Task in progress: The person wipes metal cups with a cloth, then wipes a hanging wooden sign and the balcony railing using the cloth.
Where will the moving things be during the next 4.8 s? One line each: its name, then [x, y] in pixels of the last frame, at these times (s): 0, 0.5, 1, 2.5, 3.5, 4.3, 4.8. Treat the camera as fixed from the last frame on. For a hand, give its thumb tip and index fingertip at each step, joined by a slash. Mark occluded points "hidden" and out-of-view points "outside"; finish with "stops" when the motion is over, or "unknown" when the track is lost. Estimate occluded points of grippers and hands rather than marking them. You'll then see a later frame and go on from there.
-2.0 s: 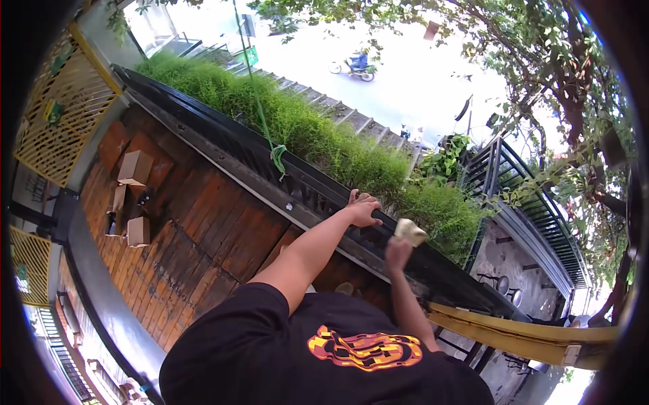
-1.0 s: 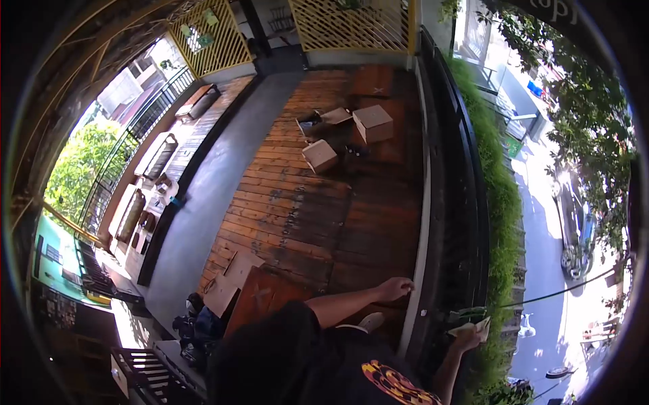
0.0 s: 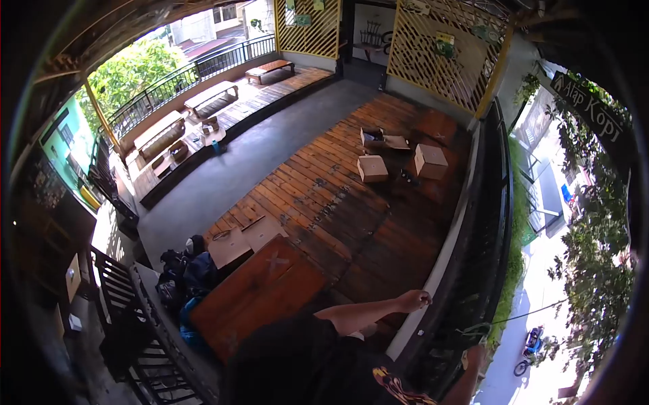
pale yellow cloth: [479, 357] [446, 404] outside [446, 391] outside [439, 365] outside
left hand: [427, 303]/[429, 303] [420, 344]/[421, 345] [429, 342]/[430, 343] [395, 333]/[397, 332] [425, 328]/[426, 331] [432, 338]/[431, 341] outside
right hand: [473, 349]/[474, 349] outside outside [446, 393]/[452, 394] outside [450, 369]/[449, 362] outside

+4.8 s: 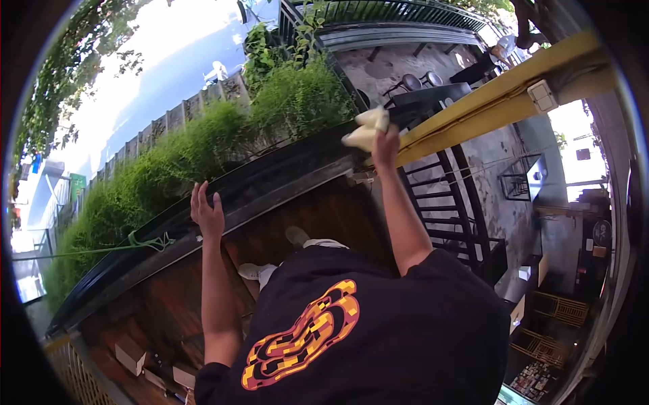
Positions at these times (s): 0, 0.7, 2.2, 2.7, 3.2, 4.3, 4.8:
pale yellow cloth: [368, 128] [388, 111] [105, 281] [77, 316] [77, 303] [95, 279] [94, 264]
left hand: [216, 194]/[205, 182] [233, 193]/[209, 172] [163, 372]/[162, 367] [128, 375]/[128, 371] [118, 369]/[119, 365] [97, 332]/[98, 329] [98, 322]/[100, 318]
right hand: [378, 123]/[379, 120] [376, 118]/[379, 107] [108, 290]/[100, 280] [68, 306]/[70, 305] [74, 305]/[69, 297] [98, 284]/[95, 277] [96, 272]/[94, 263]

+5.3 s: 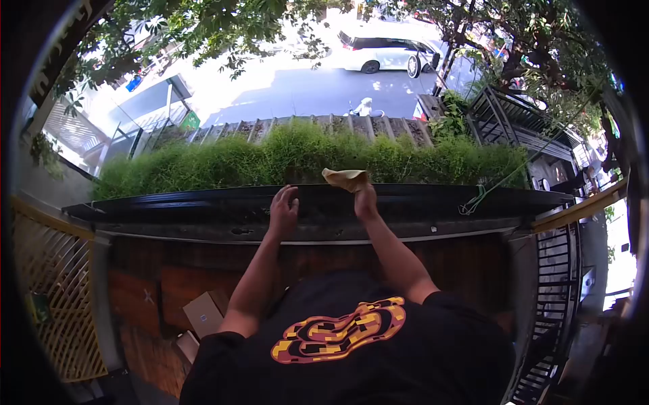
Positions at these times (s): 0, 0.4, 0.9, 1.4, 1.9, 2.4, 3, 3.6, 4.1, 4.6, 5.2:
pale yellow cloth: [346, 179] [456, 204] [432, 190] [385, 207] [354, 257] [371, 241] [322, 223] [456, 183] [383, 185] [250, 192] [249, 195]
left hand: [298, 201]/[295, 187] [315, 212]/[305, 178] [315, 211]/[304, 179] [333, 218]/[318, 197] [337, 235]/[363, 236] [320, 235]/[349, 238] [333, 230]/[335, 221] [371, 250]/[375, 241] [316, 280]/[318, 273] [240, 285]/[245, 279] [207, 274]/[213, 268]
right hand: [358, 180]/[353, 176] [470, 205]/[463, 199] [413, 185]/[425, 181] [402, 200]/[386, 201] [374, 226]/[363, 236] [398, 213]/[398, 218] [377, 214]/[353, 225] [463, 182]/[458, 178] [370, 196]/[381, 183] [237, 206]/[245, 189] [242, 207]/[246, 194]

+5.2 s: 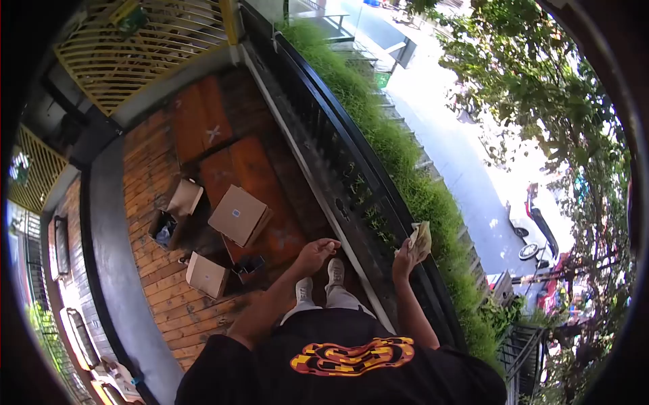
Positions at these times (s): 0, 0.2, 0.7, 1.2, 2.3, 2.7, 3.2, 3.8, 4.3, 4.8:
pale yellow cloth: [420, 241] [414, 228] [388, 183] [400, 211] [329, 93] [360, 137] [440, 291] [363, 373] outside outside
left hand: [332, 246]/[338, 246] [334, 237]/[340, 237] [366, 235]/[370, 236] [360, 232]/[362, 233] [296, 159]/[303, 163] [306, 200]/[312, 203] [340, 272]/[344, 273] [330, 322]/[335, 322] [322, 399]/outside outside
right hand: [408, 241]/[416, 235] [398, 222]/[413, 219] [370, 189]/[382, 174] [405, 226]/[401, 213] [334, 109]/[329, 96] [368, 156]/[361, 140] [430, 304]/[438, 292] [371, 379]/[368, 370] outside outside

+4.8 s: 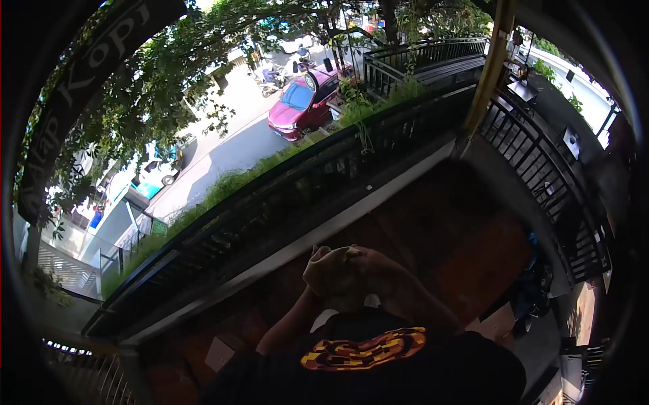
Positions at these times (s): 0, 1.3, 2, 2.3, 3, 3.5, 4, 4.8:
pale yellow cloth: [333, 273] [299, 148] [257, 180] [197, 213] [282, 161] [223, 219] [207, 214] [212, 195]
left hand: [329, 256]/[347, 252] [316, 159]/[313, 145] [249, 188]/[245, 177] [194, 212]/[194, 212] [296, 168]/[293, 158] [226, 219]/[227, 219] [222, 203]/[218, 206] [213, 188]/[214, 193]
right hand: [348, 260]/[341, 255] [320, 166]/[316, 142] stops

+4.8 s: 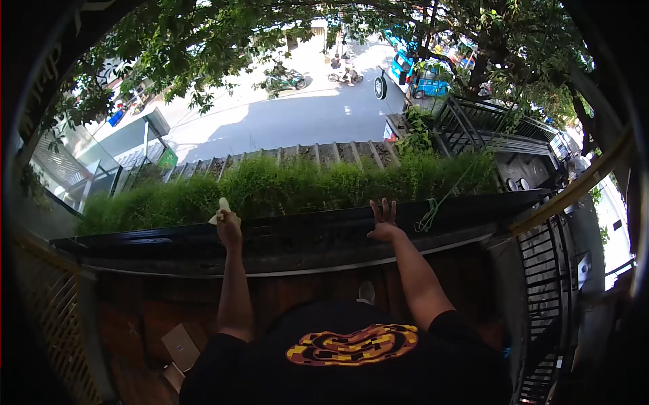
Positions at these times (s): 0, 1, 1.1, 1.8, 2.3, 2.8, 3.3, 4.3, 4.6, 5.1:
pale yellow cloth: [224, 215] [256, 206] [250, 211] [334, 213] [366, 249] [456, 265] [487, 248] [527, 200] [535, 202] [543, 196]
left hand: [227, 209]/[227, 210] [240, 205]/[249, 205] [253, 207]/[255, 208] [341, 224]/[344, 227] [369, 238]/[373, 244] [454, 273]/[454, 259] [485, 247]/[487, 243] [537, 210]/[535, 199] [544, 213]/[543, 203] [542, 218]/[539, 206]
right hand: [369, 237]/[373, 202] [370, 236]/[374, 202] [370, 236]/[373, 202] [370, 236]/[374, 202] [377, 241]/[380, 231] [461, 270]/[466, 258] [496, 255]/[495, 249] [521, 204]/[513, 202] [534, 205]/[525, 204] [548, 194]/[539, 189]

